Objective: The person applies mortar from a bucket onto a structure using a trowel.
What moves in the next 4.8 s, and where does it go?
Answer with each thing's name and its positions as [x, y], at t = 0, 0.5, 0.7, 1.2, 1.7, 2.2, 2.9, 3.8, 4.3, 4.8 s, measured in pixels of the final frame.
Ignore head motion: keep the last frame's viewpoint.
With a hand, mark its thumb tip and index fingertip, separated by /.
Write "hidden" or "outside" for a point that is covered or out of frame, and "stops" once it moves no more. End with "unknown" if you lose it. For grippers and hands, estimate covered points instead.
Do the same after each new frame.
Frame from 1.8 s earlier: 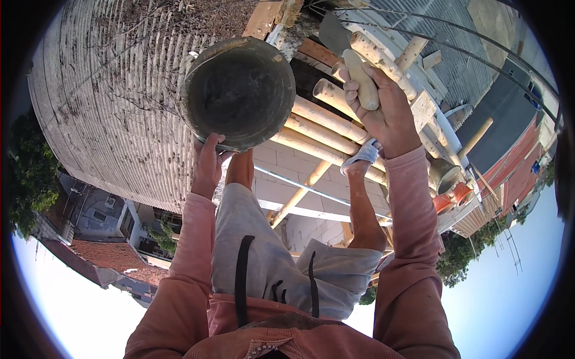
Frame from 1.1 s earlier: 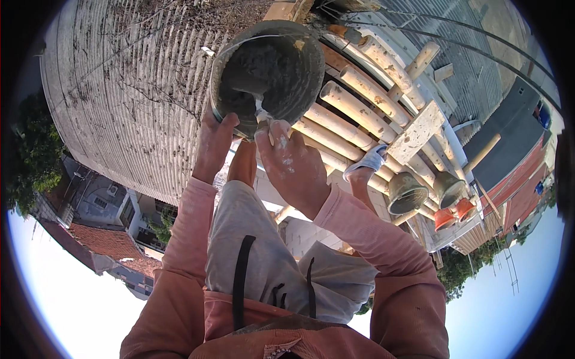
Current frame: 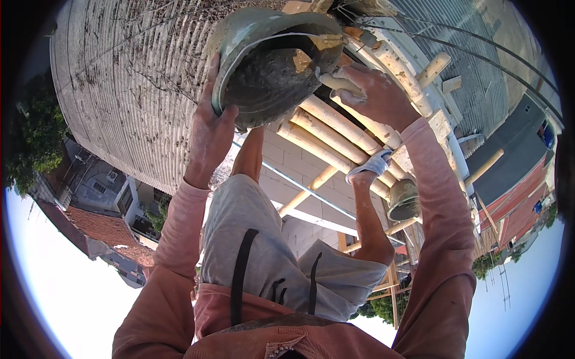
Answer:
dark mortar-stained bucket: [272, 67] [283, 52] [268, 50] [219, 74] [235, 86] [269, 81] [271, 70] [244, 49] [227, 75] [252, 76]
wooden-handled trowel: [319, 77] [304, 92] [313, 97] [379, 71] [370, 50] [314, 90] [317, 78] [328, 110] [368, 32] [312, 115]
left hand: [231, 103]/[216, 60] [247, 95]/[244, 78] [239, 92]/[241, 83] [201, 117]/[202, 107] [216, 128]/[217, 116] [238, 121]/[233, 106] [234, 107]/[226, 76] [221, 94]/[222, 83] [207, 119]/[206, 108] [227, 118]/[223, 104]
right hand: [347, 89]/[343, 65] [326, 117]/[329, 103] [335, 126]/[338, 109] [395, 90]/[390, 87] [385, 60]/[374, 57] [316, 131]/[324, 114] [331, 108]/[330, 90] [363, 144]/[345, 124] [387, 32]/[376, 27] [338, 141]/[333, 125]

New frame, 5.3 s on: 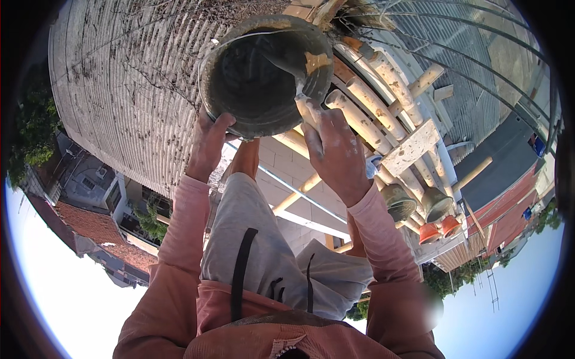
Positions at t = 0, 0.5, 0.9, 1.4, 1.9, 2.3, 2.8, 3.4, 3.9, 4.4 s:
dark mortar-stained bucket: [266, 76] [273, 71] [276, 71] [269, 61] [257, 50] [270, 52] [199, 78] [225, 89] [262, 83] [265, 74]
wooden-handled trowel: [299, 90] [308, 76] [266, 98] [304, 85] [311, 67] [279, 95] [348, 108] [355, 87] [294, 81] [279, 125]
left hand: [230, 113]/[228, 100] [234, 110]/[234, 96] [235, 108]/[234, 87] [229, 100]/[225, 77] [225, 91]/[205, 47] [221, 105]/[213, 72] [182, 120]/[182, 117] [206, 130]/[206, 123] [232, 122]/[225, 102] [227, 114]/[223, 93]
right hand: [307, 131]/[314, 110] [318, 115]/[320, 92] [297, 135]/[289, 119] [331, 115]/[323, 95] [328, 82]/[330, 64] [311, 116]/[302, 105] [376, 133]/[361, 121] [383, 109]/[366, 101] [310, 120]/[311, 100] [305, 149]/[297, 135]

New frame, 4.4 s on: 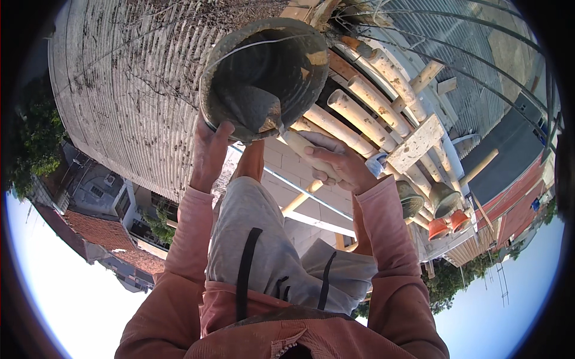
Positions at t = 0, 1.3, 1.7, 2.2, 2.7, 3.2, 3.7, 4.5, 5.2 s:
dark mortar-stained bucket: [263, 78] [307, 112] [386, 151] [414, 222] [405, 207] stops
wooden-handled trowel: [279, 128] [386, 178] [401, 225] [379, 241] [398, 230] [403, 228] [410, 228] [417, 223] [415, 211]
greenish mortar-stained bucket: [444, 199] [444, 199] [444, 199] [444, 199] [444, 199] [433, 196] [435, 178] [432, 162] [426, 160]
left hand: [227, 121]/[222, 100] [285, 131]/[276, 115] [368, 157]/[364, 138] [418, 218]/[414, 209] [433, 188]/[427, 176] [441, 190]/[438, 184] [435, 162]/[432, 156] [420, 143]/[420, 138] [406, 141]/[394, 129]
right hand: [307, 151]/[298, 138] [376, 200]/[371, 187] [397, 222]/[392, 217] [383, 240]/[380, 236] [400, 229]/[399, 225] [404, 229]/[404, 223] [412, 229]/[408, 222] [417, 226]/[413, 217] [410, 227]/[402, 221]

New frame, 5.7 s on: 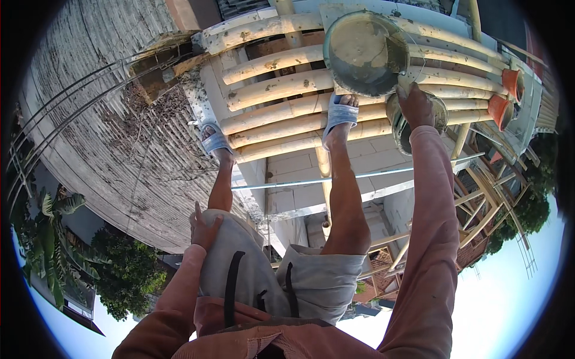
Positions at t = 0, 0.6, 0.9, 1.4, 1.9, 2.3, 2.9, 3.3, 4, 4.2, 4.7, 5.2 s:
wooden-handled trowel: [402, 76] [353, 77] [354, 80] [370, 84] [317, 126] [222, 145] [196, 110] [204, 109] [197, 104] [192, 96] [192, 101] [198, 105]
left hand: [215, 210]/[194, 195] [219, 201]/[204, 198] [217, 200]/[202, 197] [216, 203]/[202, 200] [215, 207]/[201, 202] [210, 210]/[198, 204] [208, 212]/[197, 207] [206, 214]/[196, 209] stops
right hand: [397, 85]/[410, 89] [351, 77]/[349, 97] [356, 87]/[344, 101] [373, 98]/[359, 109] [321, 153]/[318, 163] [226, 162]/[238, 169] [191, 118]/[199, 125] [198, 120]/[209, 120] [193, 110]/[206, 102] [185, 103]/[198, 94] [187, 114]/[199, 105] [204, 126]/[208, 111]

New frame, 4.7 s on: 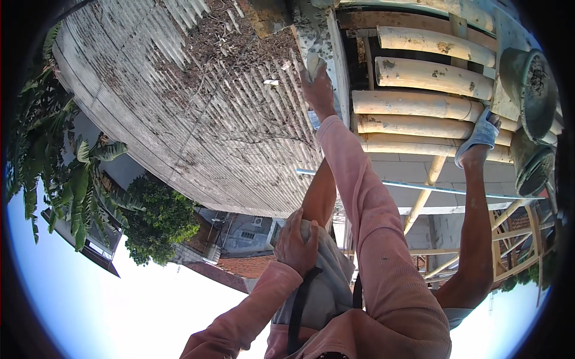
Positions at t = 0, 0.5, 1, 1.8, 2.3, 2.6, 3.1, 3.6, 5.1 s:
wooden-handled trowel: [312, 54] [321, 61] [331, 29] [337, 98] [332, 96] [302, 70] [301, 51] [334, 37] [551, 108]
left hand: [314, 221]/[300, 208] [317, 223]/[302, 207] [320, 223]/[305, 209] [321, 223]/[306, 209] [320, 225]/[305, 210] [316, 227]/[301, 212] [312, 225]/[299, 213] [322, 225]/[307, 210] [344, 207]/[324, 192]
right hand: [303, 70]/[321, 62] [325, 92]/[334, 73] [334, 69]/[340, 57] [334, 111]/[345, 111] [327, 109]/[336, 110] [290, 78]/[303, 81] [301, 53]/[296, 64] [341, 30]/[337, 48] unknown

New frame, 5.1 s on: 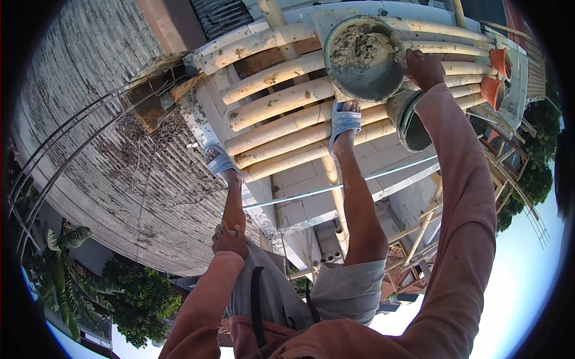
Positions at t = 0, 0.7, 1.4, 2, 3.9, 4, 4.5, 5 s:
wooden-handled trowel: [398, 57] [385, 71] [286, 78] [249, 100] [159, 135] [175, 141] [281, 69] [260, 74]
greenish mortar-stained bucket: [364, 59] [361, 60] [251, 74] [235, 82] [118, 209] [118, 209] [118, 209] [238, 85]
left hand: [237, 225]/[222, 220] [333, 56]/[321, 41] [212, 83]/[198, 66] [199, 87]/[198, 77] [144, 283]/[165, 310] [125, 287]/[142, 315] [150, 304]/[192, 340] [185, 96]/[183, 93]
right hand: [402, 64]/[411, 56] [383, 73]/[392, 75] [282, 85]/[298, 80] [244, 110]/[263, 112] [171, 119]/[171, 123] [173, 143]/[176, 145] [293, 86]/[290, 65] [267, 82]/[272, 70]

